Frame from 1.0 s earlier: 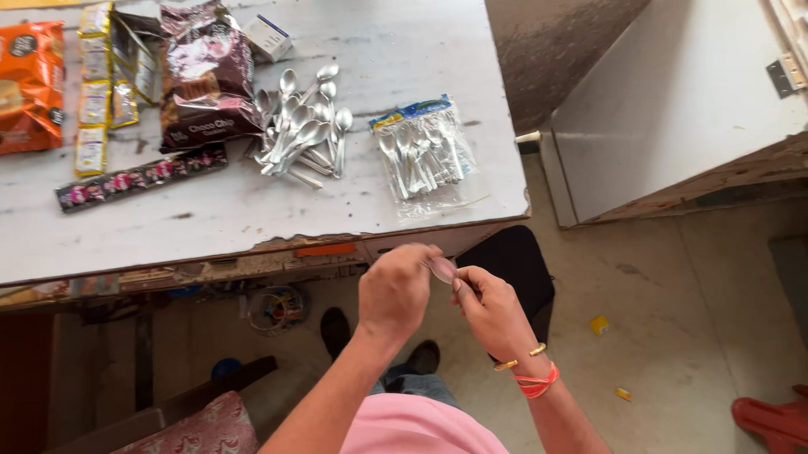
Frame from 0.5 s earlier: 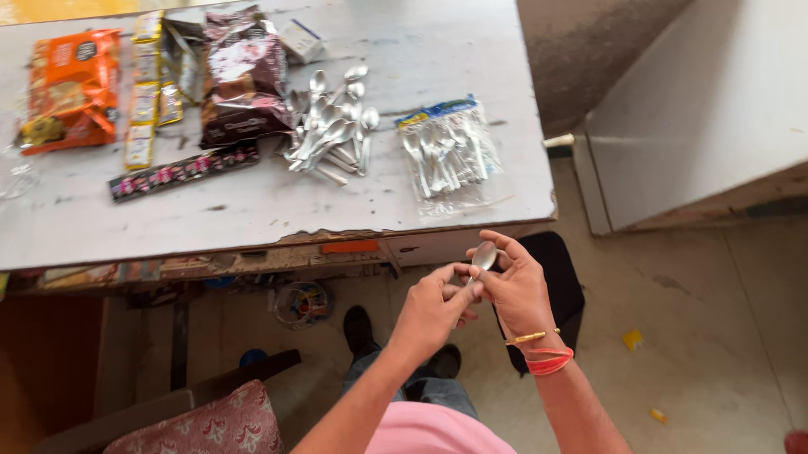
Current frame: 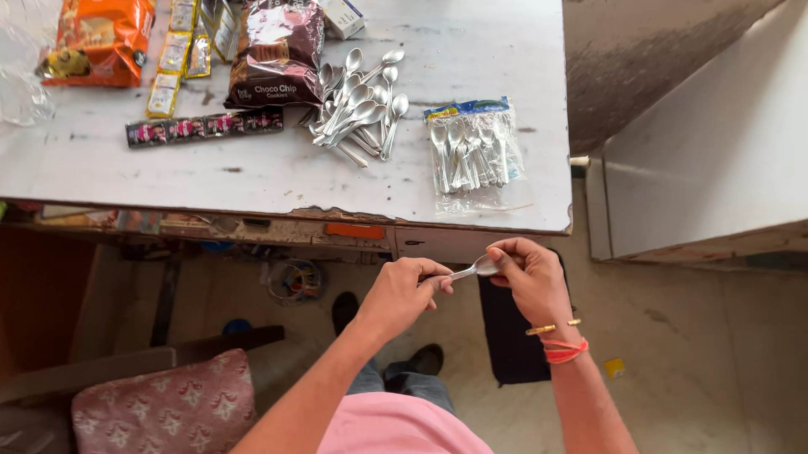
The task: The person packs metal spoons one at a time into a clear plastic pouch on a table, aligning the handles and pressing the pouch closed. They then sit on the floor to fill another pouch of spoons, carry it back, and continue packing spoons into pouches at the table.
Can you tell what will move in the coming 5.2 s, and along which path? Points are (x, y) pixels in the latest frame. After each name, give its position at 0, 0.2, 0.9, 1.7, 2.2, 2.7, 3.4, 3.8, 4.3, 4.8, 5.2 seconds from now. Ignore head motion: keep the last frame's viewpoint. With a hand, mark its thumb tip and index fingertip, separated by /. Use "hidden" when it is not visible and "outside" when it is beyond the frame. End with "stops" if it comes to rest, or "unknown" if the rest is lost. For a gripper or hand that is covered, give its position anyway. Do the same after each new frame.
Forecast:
metal spoon: (465, 272) (468, 269) (427, 262) (513, 246) (500, 206) (497, 187) hidden hidden hidden hidden hidden
metal spoon: (393, 125) (393, 125) (393, 125) (393, 125) (393, 125) (393, 125) (393, 125) (393, 125) (407, 141) (383, 162) (375, 167)
left hand: (442, 278)/(451, 275) (436, 277)/(454, 268) (441, 219)/(448, 216) (453, 180)/(446, 136) (459, 205)/(445, 137) (461, 204)/(447, 143) (435, 188)/(429, 161) (337, 153)/(336, 147) (345, 153)/(338, 132) (389, 161)/(384, 148) (388, 163)/(382, 150)
right hand: (495, 250)/(489, 251) (507, 243)/(493, 237) (436, 259)/(433, 263) (518, 273)/(511, 283) (515, 230)/(510, 242) (508, 202)/(503, 206) (500, 184)/(501, 178) (410, 152)/(431, 155) (415, 176)/(429, 171) (406, 202)/(405, 198) (409, 220)/(409, 212)

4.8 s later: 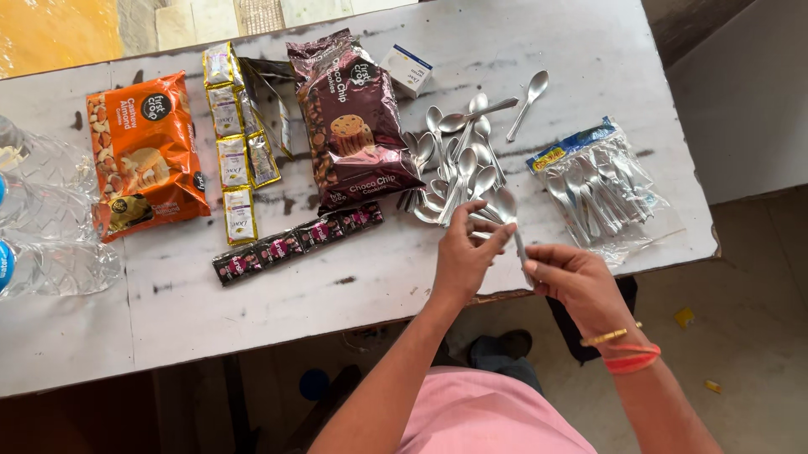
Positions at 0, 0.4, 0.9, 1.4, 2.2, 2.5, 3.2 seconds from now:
metal spoon: (518, 237) (522, 251) (525, 249) (529, 249) (521, 254) (524, 245) (569, 264)
left hand: (510, 227)/(486, 205) (516, 233)/(498, 216) (490, 200)/(492, 217) (496, 211)/(494, 211) (501, 221)/(496, 224) (516, 232)/(512, 241) (540, 231)/(536, 240)
right hand: (533, 263)/(522, 254) (542, 281)/(533, 268) (546, 275)/(537, 264) (549, 276)/(539, 264) (538, 274)/(530, 263) (517, 252)/(525, 246) (564, 273)/(566, 265)

